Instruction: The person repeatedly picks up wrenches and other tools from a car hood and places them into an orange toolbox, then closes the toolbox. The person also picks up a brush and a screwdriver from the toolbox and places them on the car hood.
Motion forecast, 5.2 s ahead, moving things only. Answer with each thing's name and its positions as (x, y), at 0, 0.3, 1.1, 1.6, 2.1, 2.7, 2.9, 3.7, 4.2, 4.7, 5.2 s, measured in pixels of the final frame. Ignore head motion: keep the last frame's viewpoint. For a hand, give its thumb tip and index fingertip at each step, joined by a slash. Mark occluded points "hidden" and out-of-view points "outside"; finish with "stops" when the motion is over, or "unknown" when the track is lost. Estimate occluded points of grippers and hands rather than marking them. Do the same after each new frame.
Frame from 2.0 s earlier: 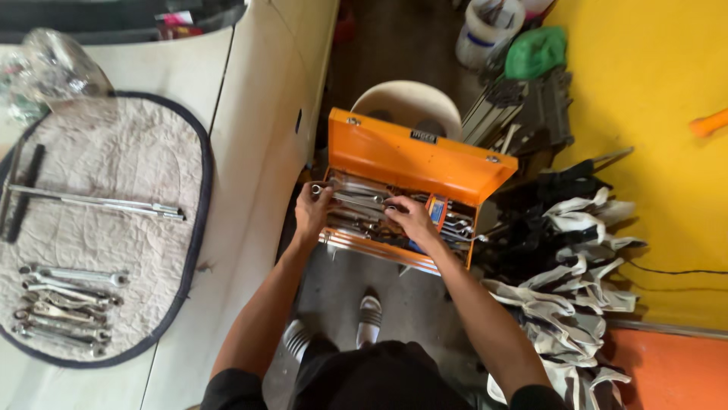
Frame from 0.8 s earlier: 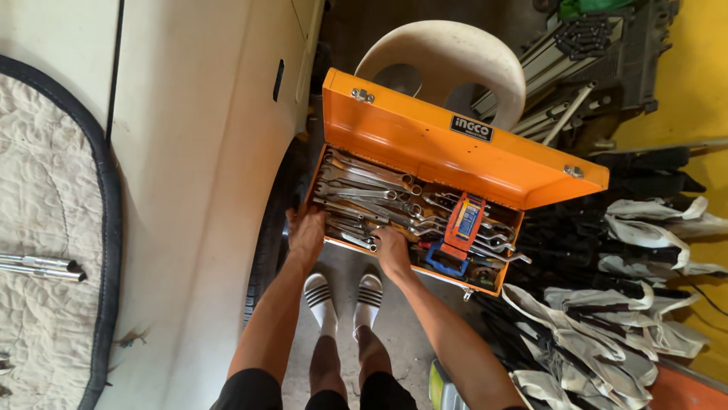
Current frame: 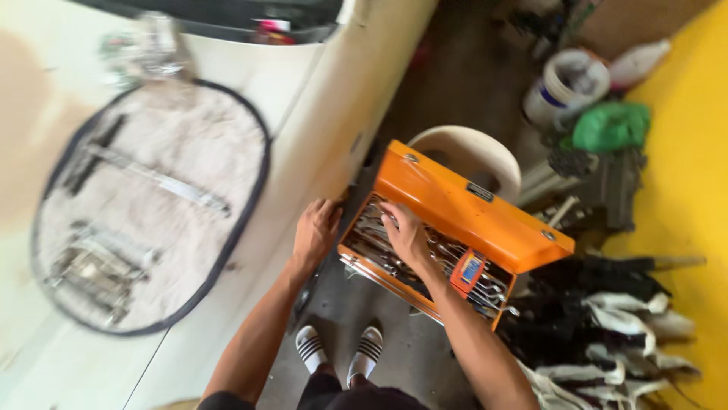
long silver combination wrench: (116, 243) (116, 243) (116, 243) (166, 226) (216, 202) (358, 195) (397, 213) (407, 242) (398, 245) (396, 248) hidden
left hand: (339, 209)/(338, 200) (255, 216)/(255, 207) (135, 270)/(138, 256) (137, 254)/(142, 248) (201, 193)/(218, 193) (355, 219)/(356, 220) (381, 229)/(381, 232) (386, 229)/(388, 232) (384, 245)/(376, 232) (382, 246)/(373, 230) (377, 216)/(374, 202)
right hand: (384, 214)/(384, 202) (309, 203)/(305, 190) (161, 257)/(161, 244) (188, 232)/(196, 234) (231, 238)/(233, 238) (359, 235)/(358, 228) (409, 236)/(415, 224) (439, 253)/(433, 251) (420, 252)/(417, 251) (417, 256)/(421, 248) (411, 232)/(413, 220)

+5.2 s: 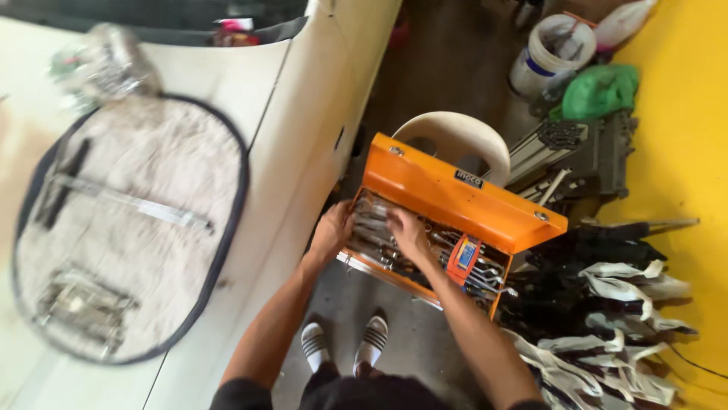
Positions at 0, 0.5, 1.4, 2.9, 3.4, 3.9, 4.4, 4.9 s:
steel combination wrench: (97, 287) (97, 287) (118, 279) (220, 241) (334, 229) (405, 254) (389, 262) (381, 259)
left hand: (352, 218)/(348, 204) (219, 243)/(213, 226) (90, 315)/(97, 296) (188, 256)/(206, 247) (297, 228)/(316, 226) (381, 240)/(381, 233) (366, 254)/(367, 245) (362, 253)/(361, 245)
right hand: (390, 230)/(390, 217) (276, 224)/(271, 209) (119, 311)/(115, 298) (236, 277)/(237, 264) (361, 258)/(360, 248) (435, 271)/(431, 265) (416, 265)/(413, 264) (401, 259)/(399, 257)

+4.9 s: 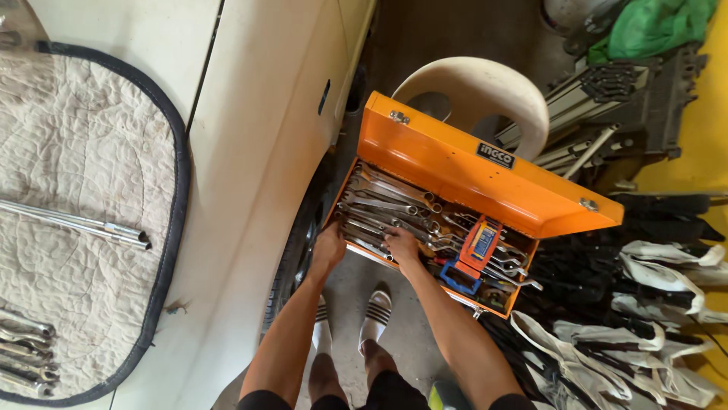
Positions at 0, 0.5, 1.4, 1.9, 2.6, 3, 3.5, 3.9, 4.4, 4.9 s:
metal locking pliers: (18, 347) (18, 347) (18, 347) (18, 347) (18, 347) (13, 311) outside (129, 294) (266, 262) (388, 259)
left hand: (340, 230)/(340, 220) (345, 228)/(344, 217) (63, 313)/(65, 296) outside outside outside outside/(42, 311) (98, 316)/(139, 276) (244, 269)/(250, 267) (383, 256)/(381, 240)
right hand: (386, 235)/(384, 232) (388, 237)/(390, 225) (177, 275)/(167, 252) (35, 378)/(15, 367) (37, 340)/(28, 329) (34, 327)/(50, 298) (20, 329)/(17, 339) (165, 297)/(152, 315) (277, 299)/(281, 284) (400, 294)/(401, 269)

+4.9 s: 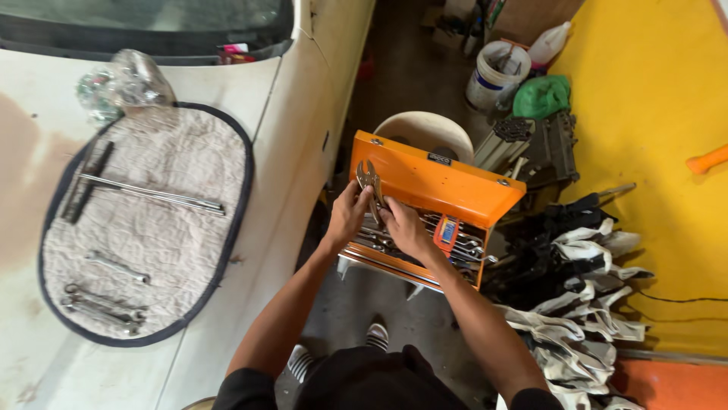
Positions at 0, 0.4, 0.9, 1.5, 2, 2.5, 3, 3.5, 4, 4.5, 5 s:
metal locking pliers: (372, 194) (384, 221) (371, 234) (374, 232) (383, 231) stops
small silver combination wrench: (118, 266) (118, 266) (118, 266) (118, 266) (118, 266) (118, 266) (118, 266) (164, 257) (178, 249) (287, 209) (393, 208)
left hand: (368, 188)/(367, 186) (378, 214)/(389, 211) (354, 243)/(357, 237) (352, 243)/(351, 237) (345, 212)/(345, 204) (283, 206)/(286, 199) (158, 277)/(161, 270) (146, 290)/(152, 277) (178, 258)/(189, 255) (270, 201)/(276, 199) (380, 199)/(389, 205)
right hand: (381, 212)/(381, 203) (394, 229)/(385, 234) (387, 241)/(389, 229) (377, 236)/(379, 227) (379, 210)/(380, 197) (315, 209)/(310, 193) (196, 273)/(185, 266) (185, 271)/(178, 269) (198, 261)/(189, 254) (307, 227)/(303, 218) (416, 218)/(414, 210)

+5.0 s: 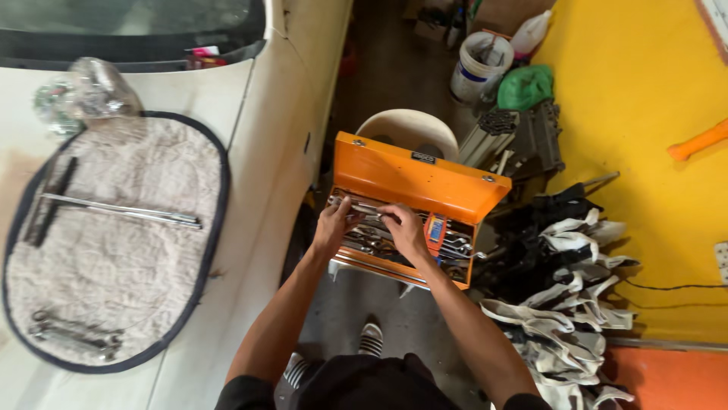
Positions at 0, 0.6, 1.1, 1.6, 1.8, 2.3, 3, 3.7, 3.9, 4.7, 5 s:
small silver combination wrench: (362, 208) (365, 231) (357, 240) (355, 241) hidden hidden hidden hidden hidden hidden hidden
dull steel combination wrench: (77, 328) (77, 328) (77, 328) (77, 328) (77, 328) (77, 328) (109, 320) (116, 273) (146, 251) (315, 205) (362, 208)
left hand: (347, 200)/(358, 205) (355, 222)/(351, 220) (338, 240)/(335, 234) (336, 241)/(332, 235) (332, 232)/(331, 227) (249, 218)/(250, 210) (86, 323)/(84, 320) (96, 296)/(106, 291) (144, 261)/(160, 255) (290, 195)/(303, 194) (343, 195)/(350, 198)
right hand: (384, 218)/(382, 209) (386, 241)/(384, 236) (375, 243)/(375, 241) (372, 245)/(372, 239) (370, 234)/(369, 229) (279, 215)/(277, 207) (122, 325)/(115, 317) (128, 300)/(133, 302) (157, 278)/(157, 279) (344, 215)/(341, 214) (381, 223)/(377, 220)

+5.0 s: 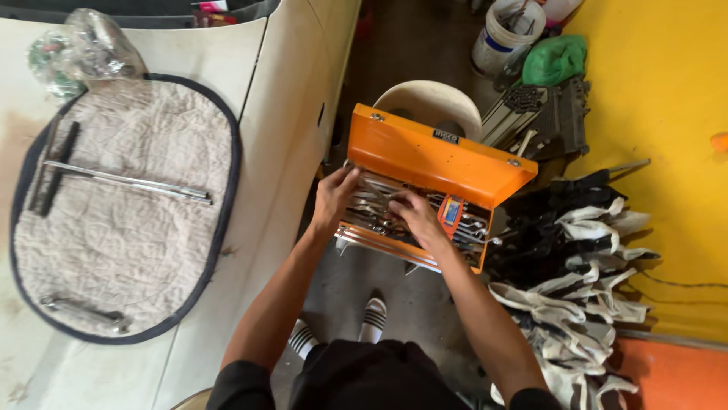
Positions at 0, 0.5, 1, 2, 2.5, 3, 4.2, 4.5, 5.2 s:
dull steel combination wrench: (373, 187) (375, 213) (362, 225) hidden hidden hidden hidden hidden hidden
chrome combination wrench: (86, 313) (86, 313) (86, 313) (86, 313) (86, 313) (86, 313) (204, 209) (318, 195) (398, 211)
left hand: (355, 173)/(362, 176) (371, 197)/(373, 197) (346, 216)/(343, 204) (335, 205)/(337, 195) (255, 194)/(256, 185) (76, 280)/(80, 271) (170, 204)/(186, 198) (285, 188)/(295, 187) (386, 204)/(390, 206)
right hand: (392, 204)/(388, 201) (389, 222)/(387, 218) (379, 223)/(378, 220) (384, 204)/(382, 198) (290, 178)/(286, 170) (140, 261)/(130, 253) (242, 215)/(239, 217) (359, 203)/(353, 202) (414, 213)/(410, 212)

